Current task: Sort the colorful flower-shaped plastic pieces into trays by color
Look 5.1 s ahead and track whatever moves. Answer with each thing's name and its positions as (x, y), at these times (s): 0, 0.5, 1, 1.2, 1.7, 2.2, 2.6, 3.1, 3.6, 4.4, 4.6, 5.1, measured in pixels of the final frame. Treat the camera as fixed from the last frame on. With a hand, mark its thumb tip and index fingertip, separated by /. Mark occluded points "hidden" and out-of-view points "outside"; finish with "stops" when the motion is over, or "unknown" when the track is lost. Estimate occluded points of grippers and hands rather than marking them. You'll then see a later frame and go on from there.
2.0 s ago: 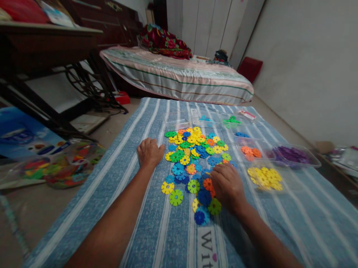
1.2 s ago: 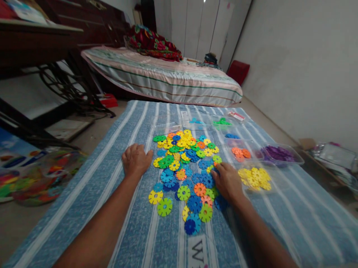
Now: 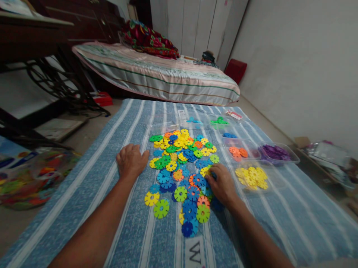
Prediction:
yellow flower piece: (205, 171) (202, 172) (212, 169) (245, 165) hidden hidden hidden hidden hidden hidden hidden hidden
yellow flower piece: hidden hidden (209, 171) (209, 171) (209, 171) (209, 170) (210, 170) (209, 166) (250, 167) hidden hidden hidden
right hand: (207, 174)/(206, 173) (204, 174)/(203, 169) (212, 170)/(211, 172) (242, 163)/(241, 163) (210, 175)/(208, 176) (211, 174)/(209, 175) (213, 174)/(210, 175) (211, 168)/(210, 174) (247, 164)/(245, 164) (206, 188)/(201, 186) (196, 198)/(192, 193) (199, 189)/(196, 193)

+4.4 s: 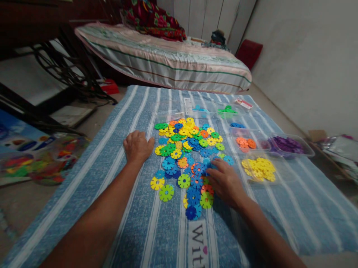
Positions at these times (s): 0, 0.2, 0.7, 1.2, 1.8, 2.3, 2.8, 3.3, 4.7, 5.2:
orange flower piece: hidden hidden (203, 170) (204, 170) (204, 169) (210, 167) hidden hidden hidden hidden
orange flower piece: (195, 169) (195, 169) (195, 169) (195, 169) (195, 169) (195, 169) (195, 169) (195, 169) (195, 169) (195, 160)
right hand: (209, 176)/(204, 174) (198, 185)/(195, 180) (202, 177)/(199, 180) (208, 172)/(205, 168) (201, 174)/(200, 171) (211, 167)/(207, 165) (216, 177)/(209, 173) (210, 196)/(203, 186) (198, 168)/(198, 167) (199, 166)/(199, 162)

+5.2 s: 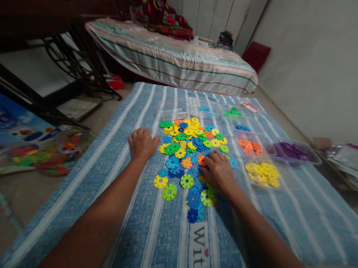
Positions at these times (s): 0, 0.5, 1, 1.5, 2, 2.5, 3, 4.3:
orange flower piece: (202, 161) (201, 159) (252, 142) hidden hidden hidden hidden hidden
orange flower piece: (187, 162) (187, 162) (187, 162) (186, 163) (187, 163) (190, 166) (247, 147) hidden
right hand: (202, 167)/(202, 163) (204, 160)/(201, 164) (247, 140)/(245, 139) (186, 171)/(185, 165) (185, 167)/(189, 163) (193, 167)/(191, 169) (246, 148)/(244, 148) (209, 201)/(206, 191)

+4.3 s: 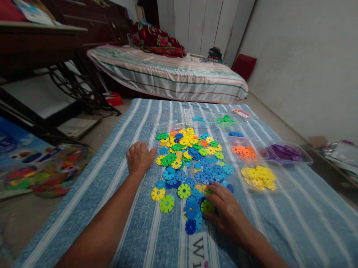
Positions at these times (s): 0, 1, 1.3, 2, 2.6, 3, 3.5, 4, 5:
blue flower piece: hidden hidden hidden (212, 171) (212, 168) (234, 133) hidden hidden hidden
right hand: (208, 210)/(204, 200) (211, 204)/(205, 201) (217, 200)/(212, 191) (210, 182)/(209, 176) (215, 168)/(212, 173) (234, 135)/(232, 134) (215, 171)/(213, 171) (218, 163)/(217, 167) (229, 192)/(229, 192)

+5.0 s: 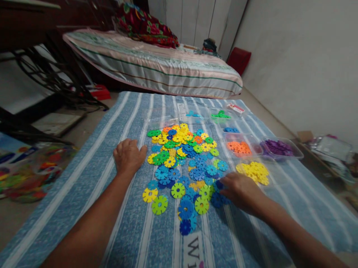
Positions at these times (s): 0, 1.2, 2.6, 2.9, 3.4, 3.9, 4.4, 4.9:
dark blue flower piece: (219, 185) (237, 125) hidden hidden hidden hidden hidden hidden
blue flower piece: hidden (216, 199) (216, 197) (242, 134) hidden hidden hidden hidden
blue flower piece: hidden hidden hidden (218, 184) (219, 179) (219, 176) stops
right hand: (224, 190)/(224, 189) (242, 133)/(240, 134) (222, 202)/(220, 201) (237, 139)/(237, 138) (224, 179)/(224, 182) (224, 177)/(219, 176) (224, 175)/(220, 173) (222, 175)/(222, 176)

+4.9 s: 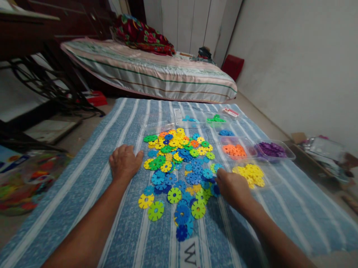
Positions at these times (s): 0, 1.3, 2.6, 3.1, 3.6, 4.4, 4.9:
light blue flower piece: hidden hidden (206, 180) (200, 159) (196, 145) hidden hidden
right hand: (218, 179)/(219, 180) (198, 170)/(198, 170) (212, 182)/(211, 184) (203, 153)/(205, 159) (197, 148)/(197, 152) (205, 185)/(204, 177) (204, 185)/(203, 180)

